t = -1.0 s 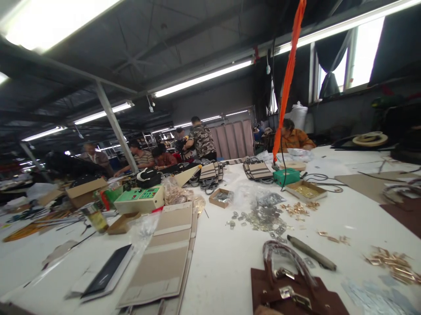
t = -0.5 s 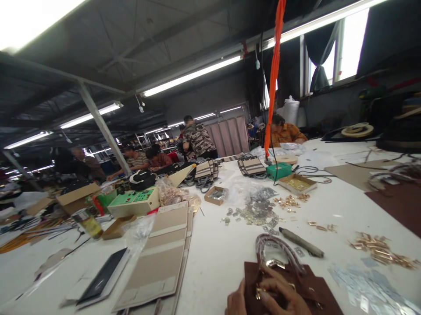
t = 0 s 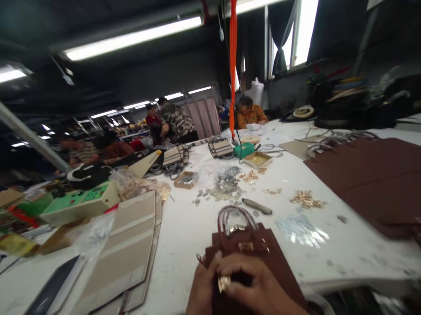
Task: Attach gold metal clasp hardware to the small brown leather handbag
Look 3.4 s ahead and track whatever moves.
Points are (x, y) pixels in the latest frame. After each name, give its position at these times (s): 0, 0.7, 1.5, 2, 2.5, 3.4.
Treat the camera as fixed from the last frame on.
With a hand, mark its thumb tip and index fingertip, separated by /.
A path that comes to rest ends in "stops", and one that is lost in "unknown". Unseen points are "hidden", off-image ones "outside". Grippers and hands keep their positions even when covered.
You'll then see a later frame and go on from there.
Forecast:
small brown handbag with beige lining: (247, 280) (253, 275) (249, 272) (250, 272) (252, 272) (237, 264)
gold metal clasp piece: (224, 283) (249, 243) (246, 242) (245, 242) (244, 240) hidden
left hand: (221, 248)/(223, 238) (219, 241)/(234, 239) (216, 239)/(234, 238) (217, 239)/(233, 237) (218, 240)/(233, 236) (214, 243)/(232, 237)
right hand: (227, 280)/(221, 272) (253, 245)/(246, 239) (249, 244)/(241, 243) (249, 244)/(240, 240) (250, 243)/(243, 243) (241, 251)/(242, 257)

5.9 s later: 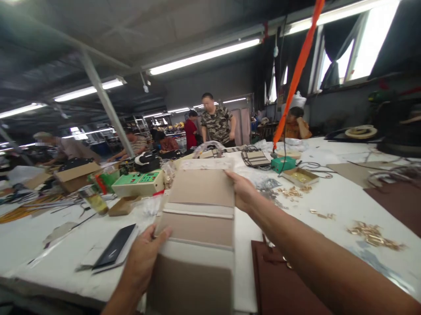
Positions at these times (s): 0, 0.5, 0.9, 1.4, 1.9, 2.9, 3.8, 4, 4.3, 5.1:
small brown handbag with beige lining: (196, 232) (167, 225) stops
small brown handbag with beige lining: (283, 284) (295, 279) (301, 276) (305, 282) (306, 292) (301, 291) (298, 283) (295, 295) (287, 269) (298, 292)
gold metal clasp piece: hidden hidden hidden (328, 230) (293, 255) (282, 260) (275, 254) (273, 261) (269, 261) (275, 260)
left hand: (170, 228)/(169, 223) (228, 236)/(221, 226) (269, 257)/(263, 242) (277, 256)/(269, 248) (272, 253)/(270, 254) (257, 249)/(258, 249) (272, 258)/(273, 255) (269, 258)/(272, 261) (265, 262)/(269, 265) (259, 254)/(260, 254)

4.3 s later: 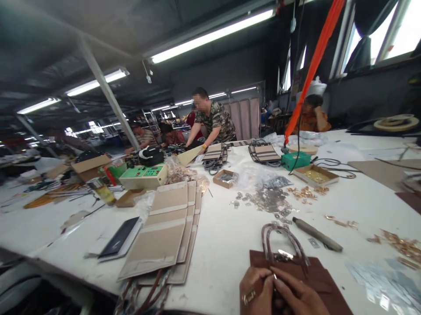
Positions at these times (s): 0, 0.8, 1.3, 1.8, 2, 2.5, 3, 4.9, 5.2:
small brown handbag with beige lining: (296, 290) outside outside outside outside (297, 312) outside outside outside
gold metal clasp piece: (274, 277) (282, 277) (277, 277) (275, 271) (274, 271) (270, 269) hidden hidden hidden
left hand: (270, 276)/(274, 280) (263, 268)/(264, 265) (261, 268)/(261, 265) (258, 267)/(261, 263) (258, 267)/(262, 263) (259, 267)/(263, 266) (258, 266)/(263, 270) (270, 251)/(263, 228) (312, 291)/(312, 271)
right hand: (275, 281)/(265, 272) (282, 275)/(280, 274) (280, 277)/(279, 278) (276, 271)/(278, 276) (275, 271)/(276, 276) (272, 273)/(271, 270) (268, 278)/(267, 284) unknown

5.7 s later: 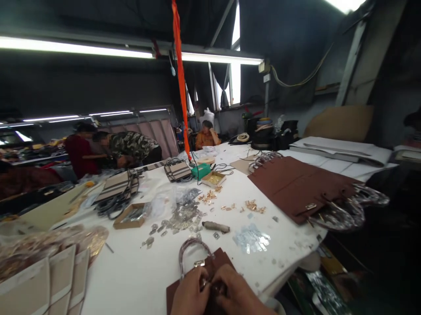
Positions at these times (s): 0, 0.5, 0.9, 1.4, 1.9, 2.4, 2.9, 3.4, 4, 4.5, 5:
small brown handbag with beige lining: (207, 293) outside outside outside outside outside outside (221, 303) (220, 307) (219, 314) outside
gold metal clasp piece: (225, 272) (227, 266) (228, 262) (231, 264) (234, 267) (232, 267) (234, 267) (233, 265) (229, 270) stops
left hand: (205, 284)/(207, 283) (226, 263)/(227, 258) (221, 283)/(215, 265) (226, 276)/(219, 268) (225, 273)/(221, 274) (226, 274)/(223, 275) (225, 276)/(226, 274) (224, 269)/(228, 267) (225, 271)/(228, 268) (224, 273)/(226, 271) (223, 275)/(223, 277)
right hand: (225, 300)/(214, 290) (211, 287)/(204, 278) (228, 264)/(226, 260) (235, 269)/(228, 266) (236, 271)/(233, 265) (236, 271)/(230, 266) (235, 269)/(233, 265) (236, 266)/(231, 264) (234, 271)/(228, 268) (235, 275)/(231, 271) (234, 277)/(231, 274)

